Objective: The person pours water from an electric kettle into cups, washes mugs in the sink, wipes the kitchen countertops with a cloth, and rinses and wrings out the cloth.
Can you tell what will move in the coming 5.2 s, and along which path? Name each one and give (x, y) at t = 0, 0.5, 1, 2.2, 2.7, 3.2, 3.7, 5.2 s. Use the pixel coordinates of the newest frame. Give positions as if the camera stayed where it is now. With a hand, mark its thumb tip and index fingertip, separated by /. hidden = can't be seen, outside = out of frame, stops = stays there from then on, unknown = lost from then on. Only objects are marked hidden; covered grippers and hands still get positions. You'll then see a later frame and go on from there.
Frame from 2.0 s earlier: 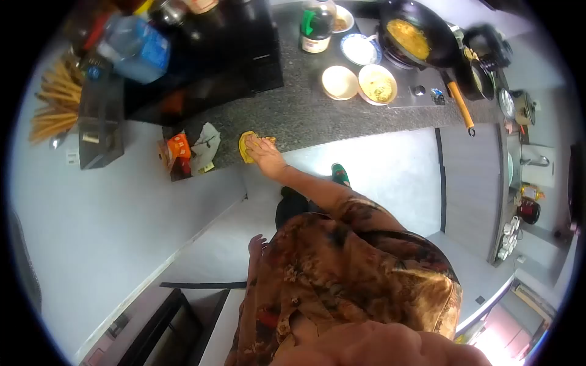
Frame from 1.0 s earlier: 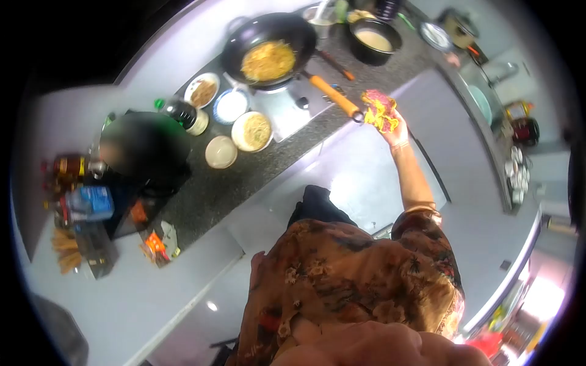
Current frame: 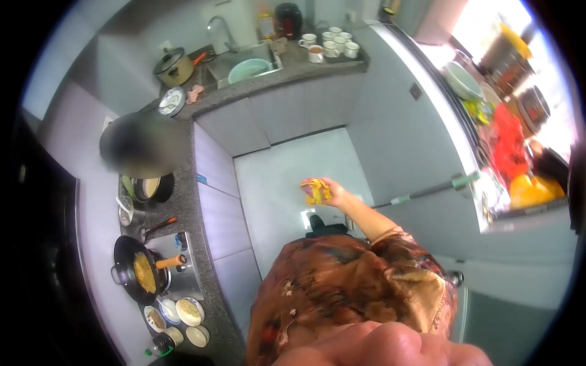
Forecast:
yellow patterned cloth: (317, 191) (316, 153) (289, 132) (228, 83) (266, 68) (220, 86) (240, 81) (253, 73)
left hand: (266, 277)/(268, 276) (268, 237)/(270, 236) (237, 194)/(240, 194) (218, 126)/(220, 128) (223, 118)/(225, 120) (215, 109)/(216, 109) (195, 88)/(190, 82) (187, 83)/(188, 83)
right hand: (319, 177)/(305, 181) (321, 142)/(318, 147) (285, 122)/(289, 127) (228, 89)/(225, 89) (273, 73)/(268, 72) (221, 91)/(218, 92) (248, 85)/(244, 86) (261, 75)/(257, 74)

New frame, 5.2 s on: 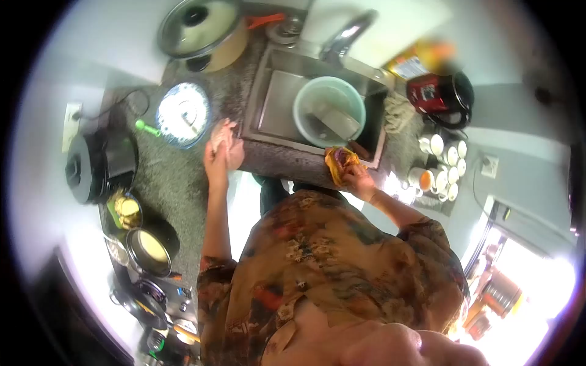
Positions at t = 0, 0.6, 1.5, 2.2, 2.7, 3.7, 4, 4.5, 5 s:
yellow patterned cloth: (341, 164) (381, 177) (398, 182) stops
pink cloth: (226, 142) (264, 152) (222, 132) stops
grey-beige dishcloth: (398, 113) (398, 113) (397, 109) (340, 129) (312, 124) (314, 127) (309, 125) stops
left hand: (223, 142)/(223, 134) (252, 142)/(262, 126) (275, 141)/(266, 125) (322, 113)/(324, 114) (267, 119)/(267, 117) (294, 127)/(295, 121) (313, 105)/(320, 98) (298, 100)/(310, 93) (303, 101)/(318, 96)
right hand: (348, 185)/(345, 179) (378, 187)/(376, 182) (400, 116)/(404, 113) (355, 113)/(341, 113) (350, 111)/(339, 113) (328, 131)/(310, 119) (409, 81)/(403, 66) (447, 44)/(444, 43) (446, 57)/(443, 57)

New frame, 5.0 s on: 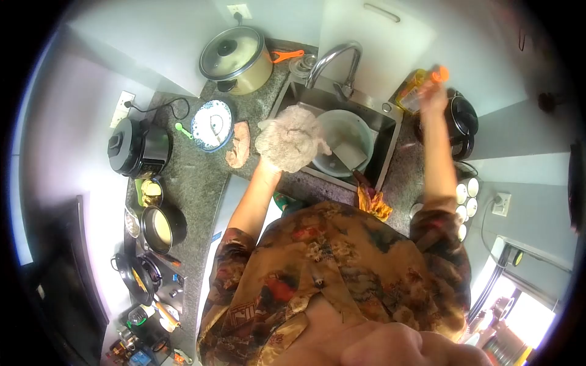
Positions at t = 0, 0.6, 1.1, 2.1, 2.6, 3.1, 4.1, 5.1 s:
grey-beige dishcloth: (291, 138) (299, 137) (320, 144) (309, 143) (304, 140) (301, 159) (302, 119) (301, 135)
left hand: (286, 119)/(300, 116) (305, 125)/(316, 118) (287, 120)/(313, 121) (281, 130)/(303, 126) (286, 125)/(309, 121) (290, 141)/(313, 134) (290, 138)/(302, 120) (278, 118)/(299, 116)
right hand: (435, 79)/(432, 79) (299, 117)/(303, 106) (300, 119)/(297, 118) (281, 164)/(283, 155) (287, 165)/(287, 144) (441, 68)/(437, 70) (290, 144)/(298, 123) (300, 108)/(294, 116)

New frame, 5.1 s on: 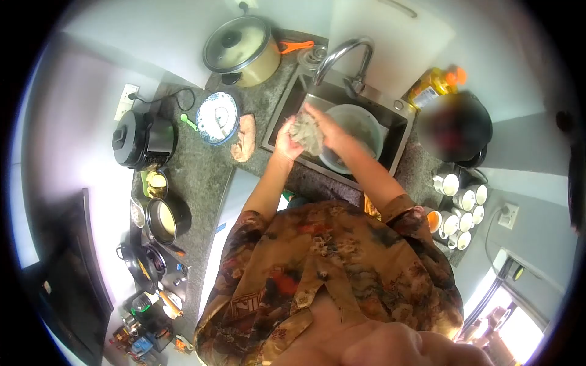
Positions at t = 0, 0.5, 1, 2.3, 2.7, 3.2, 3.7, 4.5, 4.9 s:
grey-beige dishcloth: (307, 133) (305, 117) (315, 127) (314, 129) (292, 132) (298, 141) (305, 120) (318, 108) (313, 106)
left hand: (284, 114)/(306, 113) (304, 123)/(317, 117) (302, 125)/(317, 121) (295, 122)/(305, 123) (269, 119)/(288, 118) (290, 121)/(305, 120) (266, 110)/(280, 109) (300, 92)/(313, 93) (315, 94)/(318, 96)
right hand: (307, 105)/(301, 113) (300, 118)/(300, 107) (312, 100)/(303, 105) (321, 106)/(315, 110) (305, 125)/(298, 117) (280, 139)/(287, 141) (341, 102)/(344, 99) (346, 86)/(345, 84) (325, 85)/(321, 83)

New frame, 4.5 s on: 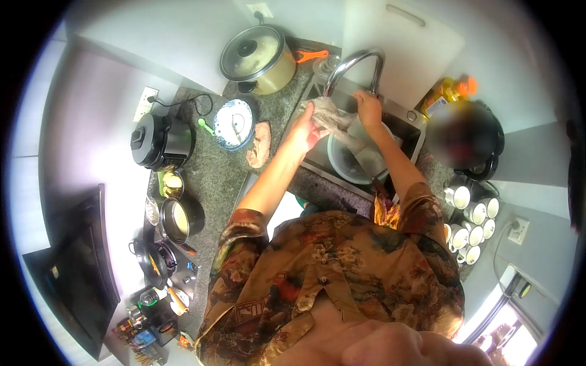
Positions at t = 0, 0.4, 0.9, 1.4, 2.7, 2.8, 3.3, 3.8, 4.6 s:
grey-beige dishcloth: (330, 119) (325, 116) (326, 125) (325, 132) (318, 141) (320, 132) (321, 130) (325, 128) (315, 128)
left hand: (311, 102)/(324, 104) (327, 105)/(330, 106) (305, 112)/(304, 112) (322, 127)/(329, 123) (310, 120)/(322, 125) (311, 117)/(324, 123) (317, 116)/(327, 117) (311, 131)/(321, 132) (315, 115)/(324, 116)
right hand: (358, 96)/(357, 94) (337, 95)/(333, 94) (325, 97)/(323, 96) (327, 118)/(329, 115) (323, 130)/(324, 125) (304, 140)/(306, 133) (311, 124)/(315, 130) (342, 104)/(336, 106) (306, 120)/(312, 129)

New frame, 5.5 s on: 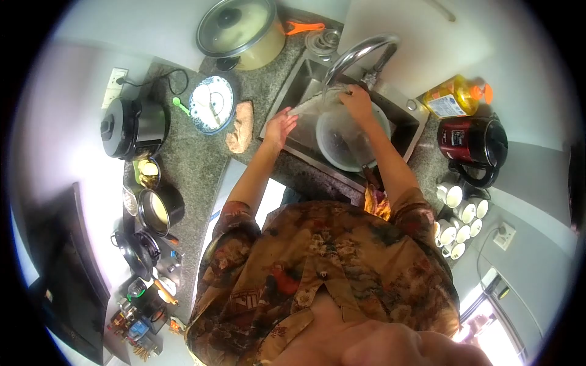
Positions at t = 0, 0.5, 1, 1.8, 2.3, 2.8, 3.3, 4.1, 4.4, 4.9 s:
grey-beige dishcloth: (317, 108) (301, 119) (310, 113) (310, 112) (317, 116) (327, 116) (318, 108) (325, 113) (325, 112) (313, 126)
left hand: (286, 113)/(290, 108) (291, 107)/(302, 101) (306, 98)/(315, 101) (301, 113)/(308, 113) (308, 94)/(320, 98) (312, 103)/(318, 105) (291, 109)/(288, 106) (320, 92)/(328, 99) (318, 91)/(321, 96) (324, 106)/(330, 107)
right hand: (341, 96)/(346, 93) (298, 123)/(306, 109) (303, 114)/(306, 119) (316, 101)/(312, 97) (313, 96)/(316, 97) (329, 92)/(333, 97) (348, 103)/(341, 103) (328, 95)/(325, 99) (336, 91)/(323, 96) (304, 118)/(305, 120)

